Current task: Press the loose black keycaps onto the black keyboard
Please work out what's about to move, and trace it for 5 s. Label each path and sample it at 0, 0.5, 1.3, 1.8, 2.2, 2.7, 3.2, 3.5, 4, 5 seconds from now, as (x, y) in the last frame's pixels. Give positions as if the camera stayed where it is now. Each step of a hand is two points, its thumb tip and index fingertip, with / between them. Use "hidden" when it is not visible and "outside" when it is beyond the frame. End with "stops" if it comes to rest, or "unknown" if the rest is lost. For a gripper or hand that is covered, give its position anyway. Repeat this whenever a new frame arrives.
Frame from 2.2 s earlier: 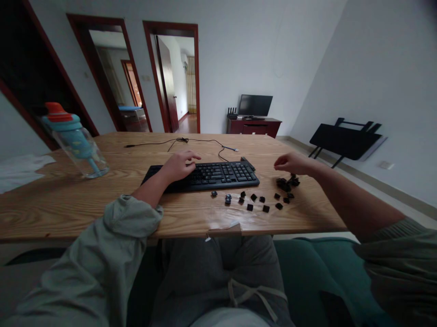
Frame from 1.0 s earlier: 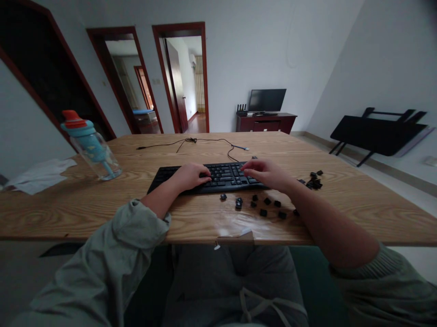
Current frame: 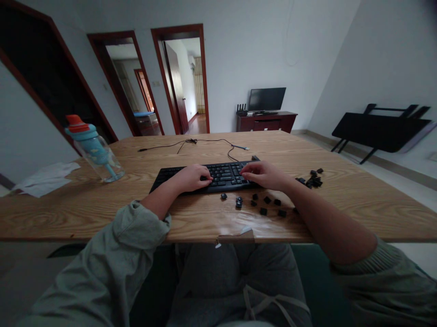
left hand: (212, 182)/(212, 184) (195, 166)/(198, 165) (167, 173)/(167, 171) (166, 172)/(167, 172) (167, 172)/(166, 172) (169, 171)/(169, 169) unknown
right hand: (242, 176)/(241, 178) (246, 170)/(245, 173) (249, 168)/(248, 171) (255, 162)/(252, 160) (250, 168)/(248, 168) (330, 181)/(322, 178) (339, 188)/(329, 180) (320, 182)/(311, 177) (322, 200)/(311, 194) (318, 189)/(309, 182)

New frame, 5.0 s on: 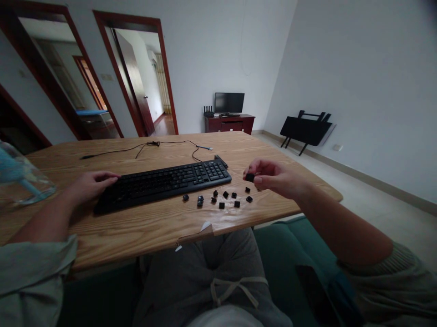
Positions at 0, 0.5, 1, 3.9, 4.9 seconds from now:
black keycap: (250, 177) (253, 180) (259, 199) (260, 205) (260, 205)
left hand: (120, 180)/(119, 179) (120, 181)/(119, 179) (120, 181)/(119, 179) (116, 180)/(117, 179) (121, 172)/(123, 166)
right hand: (254, 181)/(250, 176) (254, 180)/(250, 181) (261, 199)/(255, 200) (240, 197)/(248, 194) (244, 196)/(241, 194)

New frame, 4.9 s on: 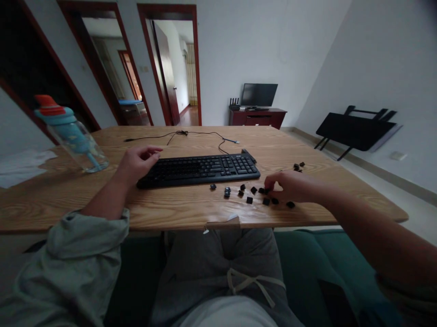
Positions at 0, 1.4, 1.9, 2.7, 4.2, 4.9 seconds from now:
black keycap: hidden (140, 182) (131, 169) (149, 179) hidden hidden
left hand: (159, 154)/(161, 150) (141, 187)/(144, 185) (129, 172)/(126, 172) (146, 183)/(151, 182) (146, 186)/(153, 181) (144, 183)/(147, 177)
right hand: (272, 193)/(269, 191) (194, 232)/(190, 231) (194, 234)/(190, 235) (190, 242)/(189, 242) (289, 203)/(284, 200) (288, 195)/(283, 191)

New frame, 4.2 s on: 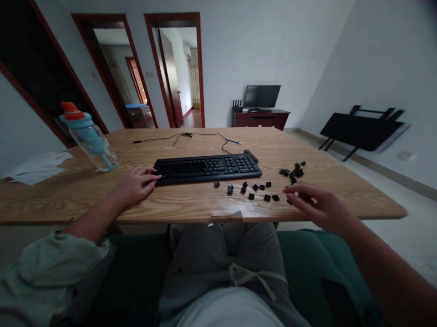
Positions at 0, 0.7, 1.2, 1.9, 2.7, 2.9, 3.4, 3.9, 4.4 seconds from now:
black keycap: hidden hidden hidden (291, 179) (247, 201) (241, 202) (205, 191) stops
left hand: (155, 183)/(161, 179) (154, 180)/(156, 175) (163, 188)/(169, 182) (184, 200)/(191, 196) (246, 204)/(249, 198) (243, 207)/(243, 199) (206, 194)/(205, 195) (203, 197)/(205, 197) (203, 197)/(205, 194)
right hand: (288, 198)/(284, 196) (288, 192)/(285, 189) (289, 183)/(283, 180) (294, 178)/(282, 176) (252, 198)/(241, 197) (246, 198)/(236, 203) (294, 178)/(290, 176) (305, 179)/(300, 176) (305, 167)/(297, 164)

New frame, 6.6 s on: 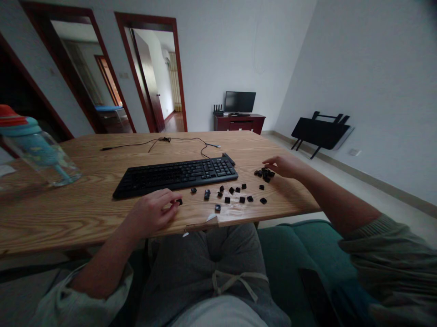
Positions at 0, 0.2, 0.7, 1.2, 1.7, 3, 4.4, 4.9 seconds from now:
black keycap: hidden (258, 173) (245, 164) (210, 194) (194, 199) (213, 175) stops
left hand: (176, 204)/(181, 200) (175, 204)/(181, 197) (175, 206)/(181, 200) (187, 218)/(193, 210) (186, 204)/(192, 203) (164, 163)/(166, 161) (161, 166)/(166, 157) (164, 167)/(167, 158)
right hand: (266, 167)/(263, 166) (259, 171)/(260, 171) (249, 165)/(245, 161) (210, 193)/(206, 193) (194, 206)/(190, 201) (211, 177)/(215, 176) (210, 178)/(217, 176) (212, 178)/(223, 174)

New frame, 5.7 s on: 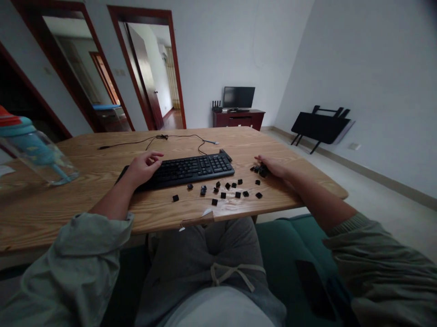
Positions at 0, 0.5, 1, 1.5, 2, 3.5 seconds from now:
pile of black keycaps: (261, 170) (236, 181) (233, 184) (228, 184) stops
left hand: (162, 162)/(163, 156) (163, 163)/(165, 160) (164, 164)/(166, 163) (104, 161)/(103, 155) (128, 161)/(129, 151) (171, 199)/(173, 194)
right hand: (259, 156)/(254, 158) (237, 175)/(230, 169) (240, 179)/(232, 171) (243, 187)/(238, 178) (256, 178)/(251, 168) (237, 183)/(243, 190)

